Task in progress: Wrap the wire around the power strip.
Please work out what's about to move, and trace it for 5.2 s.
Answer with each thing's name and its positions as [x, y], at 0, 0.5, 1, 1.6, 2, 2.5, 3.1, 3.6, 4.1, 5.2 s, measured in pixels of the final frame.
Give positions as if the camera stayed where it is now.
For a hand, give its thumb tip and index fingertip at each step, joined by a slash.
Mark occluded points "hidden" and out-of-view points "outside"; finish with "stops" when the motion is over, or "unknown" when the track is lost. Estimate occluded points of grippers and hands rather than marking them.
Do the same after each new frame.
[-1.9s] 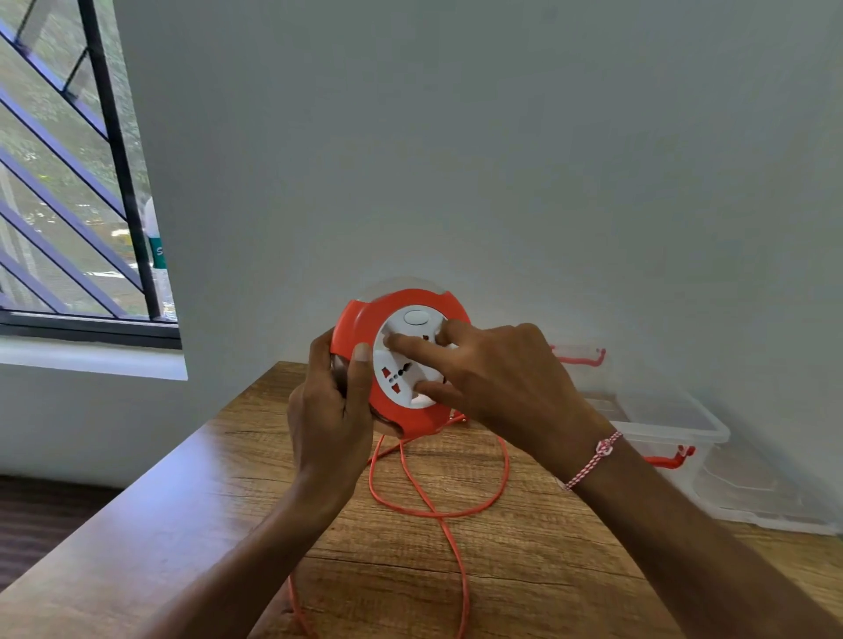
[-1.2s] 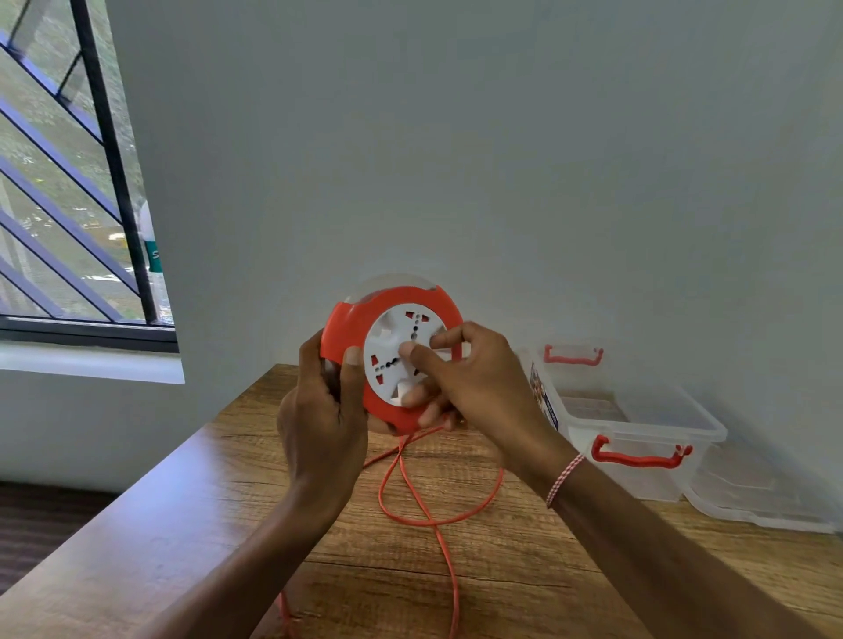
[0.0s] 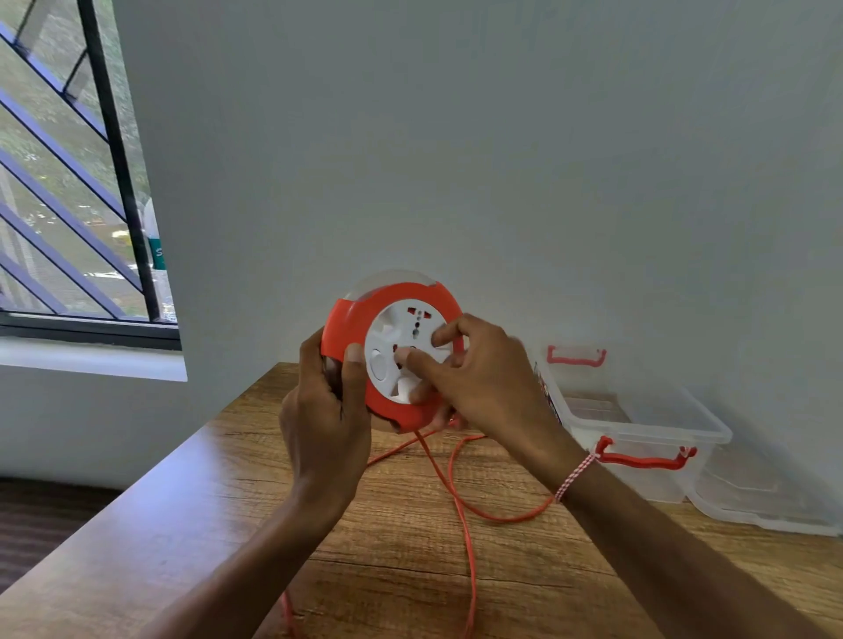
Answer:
orange and white power strip reel: [395, 353] [402, 361] [409, 367] [407, 366] [413, 367] [394, 353] [415, 361] [374, 331] [352, 321] [400, 364]
left hand: [351, 349]/[339, 329] [357, 352]/[348, 328] [372, 360]/[356, 333] [365, 353]/[357, 333] [375, 361]/[361, 335] [352, 343]/[344, 329] [366, 357]/[359, 336] [310, 333]/[327, 327] [288, 328]/[299, 321] [354, 349]/[352, 335]
right hand: [403, 344]/[430, 332] [401, 389]/[400, 321] [417, 333]/[437, 346] [404, 393]/[402, 325] [413, 338]/[444, 344] [408, 385]/[401, 324] [392, 364]/[431, 313] [434, 404]/[429, 360] [419, 393]/[416, 401] [424, 382]/[401, 327]

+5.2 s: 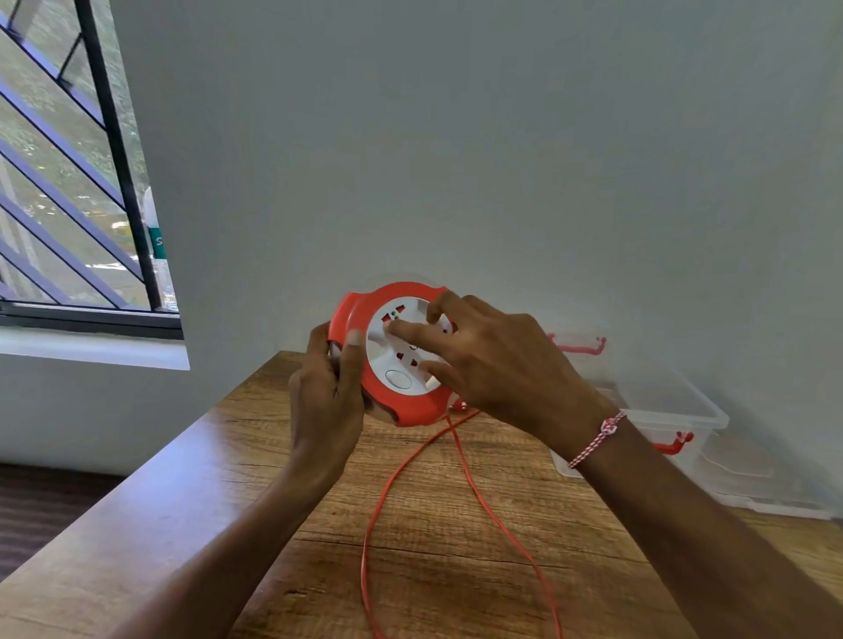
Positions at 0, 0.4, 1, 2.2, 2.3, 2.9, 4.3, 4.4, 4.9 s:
orange and white power strip reel: [399, 350] [406, 353] [405, 347] [413, 357] [414, 358] [416, 351] [403, 346] [407, 352] [414, 357]
left hand: [354, 336]/[352, 322] [365, 332]/[363, 323] [363, 333]/[369, 329] [366, 338]/[376, 331] [367, 339]/[378, 334] [373, 344]/[365, 332] [358, 337]/[354, 325] [363, 337]/[359, 326] [374, 344]/[363, 322]
right hand: [424, 368]/[400, 314] [438, 378]/[398, 327] [400, 329]/[439, 309] [399, 377]/[409, 312] [396, 376]/[413, 311] [412, 317]/[444, 332] [407, 377]/[393, 309] [407, 378]/[397, 314] [411, 328]/[440, 329]

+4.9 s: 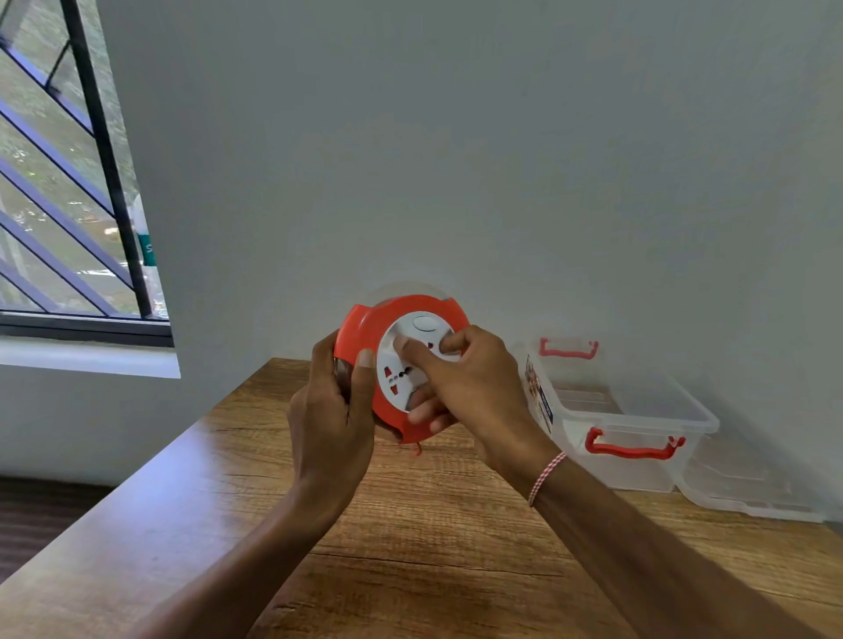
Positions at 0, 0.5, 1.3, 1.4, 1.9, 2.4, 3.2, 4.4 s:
right hand: [401, 335]/[431, 336] [404, 383]/[388, 313] [404, 357]/[432, 327] [395, 362]/[424, 327] [399, 386]/[391, 320] [411, 339]/[437, 339] [402, 391]/[387, 324] [405, 354]/[431, 341]

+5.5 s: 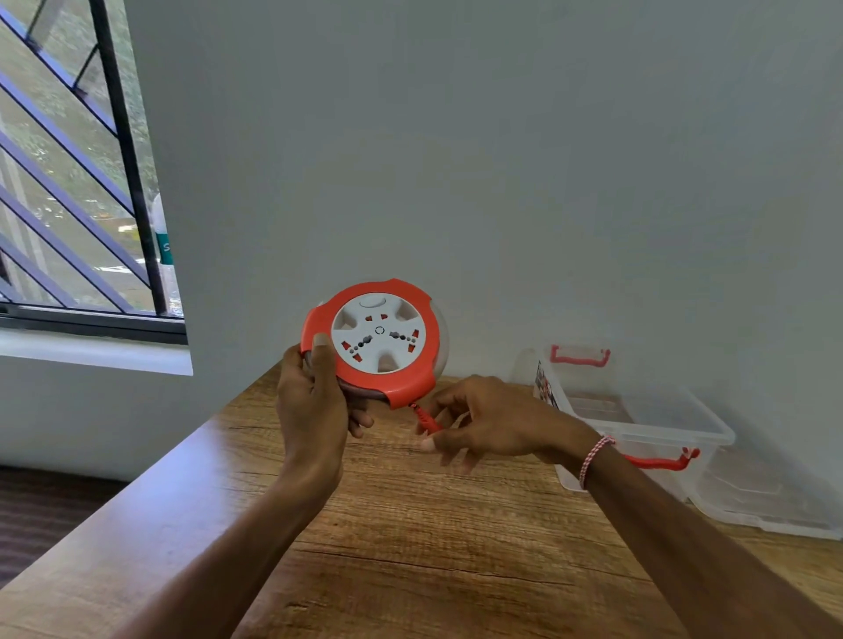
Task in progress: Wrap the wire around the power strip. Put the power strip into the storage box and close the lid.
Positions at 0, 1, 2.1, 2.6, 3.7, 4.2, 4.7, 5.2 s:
orange and white power strip reel: [375, 340] [398, 351] [415, 368] [385, 341] [472, 235] [573, 224] [699, 306] [547, 304]
clear storage box with red latches: [630, 420] [630, 420] [630, 420] [630, 420] [630, 420] [630, 420] [613, 334] [521, 390]
left hand: [319, 337]/[331, 341] [350, 340]/[347, 335] [371, 351]/[367, 347] [344, 355]/[360, 365] [418, 244]/[426, 255] [477, 301]/[492, 314] [545, 330]/[544, 337] [435, 386]/[444, 386]
right hand: [423, 443]/[421, 430] [462, 349]/[465, 336] [423, 372]/[422, 309] [427, 353]/[429, 376] [517, 236]/[524, 261] [614, 254]/[619, 272] [707, 345]/[713, 371] [566, 335]/[582, 337]

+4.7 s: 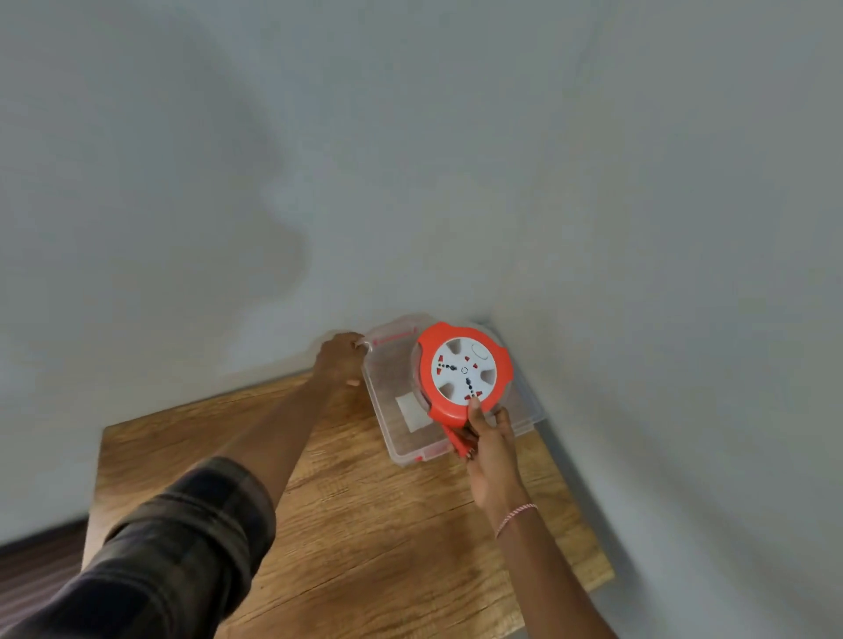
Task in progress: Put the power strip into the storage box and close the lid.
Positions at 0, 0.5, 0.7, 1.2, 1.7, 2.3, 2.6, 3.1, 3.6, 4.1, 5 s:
orange and white power strip reel: [462, 373] [359, 391] [300, 425] [270, 478] [289, 480] stops
clear storage box with red latches: [411, 391] [362, 445] [331, 466] [301, 467] [306, 468] [301, 477] stops
clear plastic lid: [515, 391] [515, 391] [515, 391] [515, 391] [515, 391] [515, 391] [515, 391] [486, 383] [429, 371] [306, 440] [301, 464]
left hand: [362, 347]/[363, 342] [289, 456]/[295, 442] [254, 510]/[251, 482] [226, 556]/[220, 532] [236, 553]/[211, 522] [239, 465]/[241, 453] [444, 454]/[451, 441] [435, 422]/[445, 433] [336, 342]/[360, 354] [215, 508]/[230, 505] [207, 521]/[211, 547]
right hand: [467, 402]/[473, 397] [378, 410]/[390, 391] [329, 435]/[339, 413] [305, 476]/[312, 453] [335, 469]/[330, 451] [426, 401]/[415, 401] [514, 425]/[513, 442] [518, 434]/[520, 434] [498, 398]/[502, 383] [377, 425]/[387, 396] [364, 451]/[368, 426]

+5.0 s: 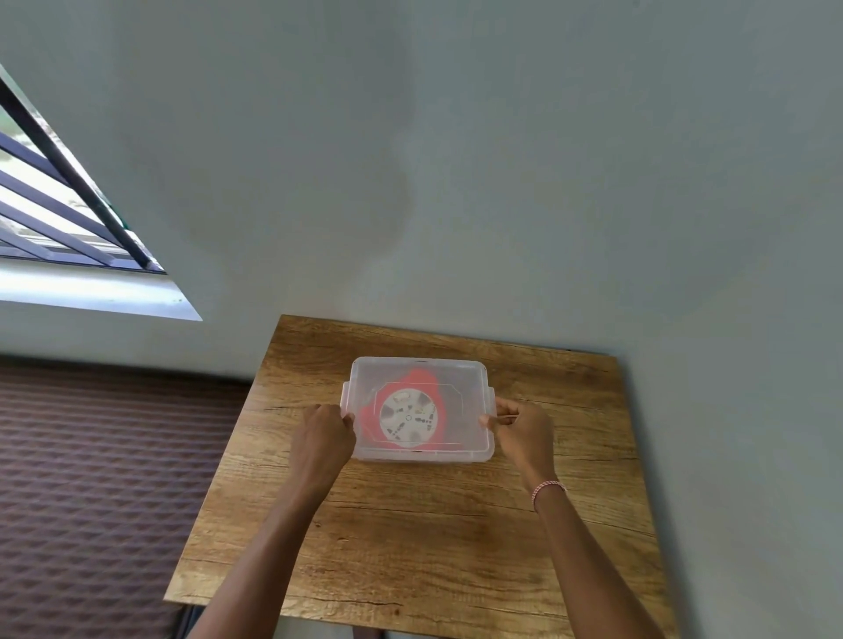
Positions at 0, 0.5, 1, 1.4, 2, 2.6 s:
clear storage box with red latches: [418, 416] [418, 416] [418, 411] [424, 376] stops
clear plastic lid: [419, 406] [417, 407] [418, 402] [426, 368] stops
left hand: [345, 413]/[341, 434] [346, 418]/[343, 437] [350, 406]/[348, 401] [360, 371]/[356, 375] [356, 370]/[363, 362] [353, 376]/[364, 386]
right hand: [480, 418]/[490, 399] [479, 420]/[486, 407] [483, 414]/[485, 408] [485, 383]/[491, 380] [487, 385]/[491, 378] [488, 384]/[485, 393]

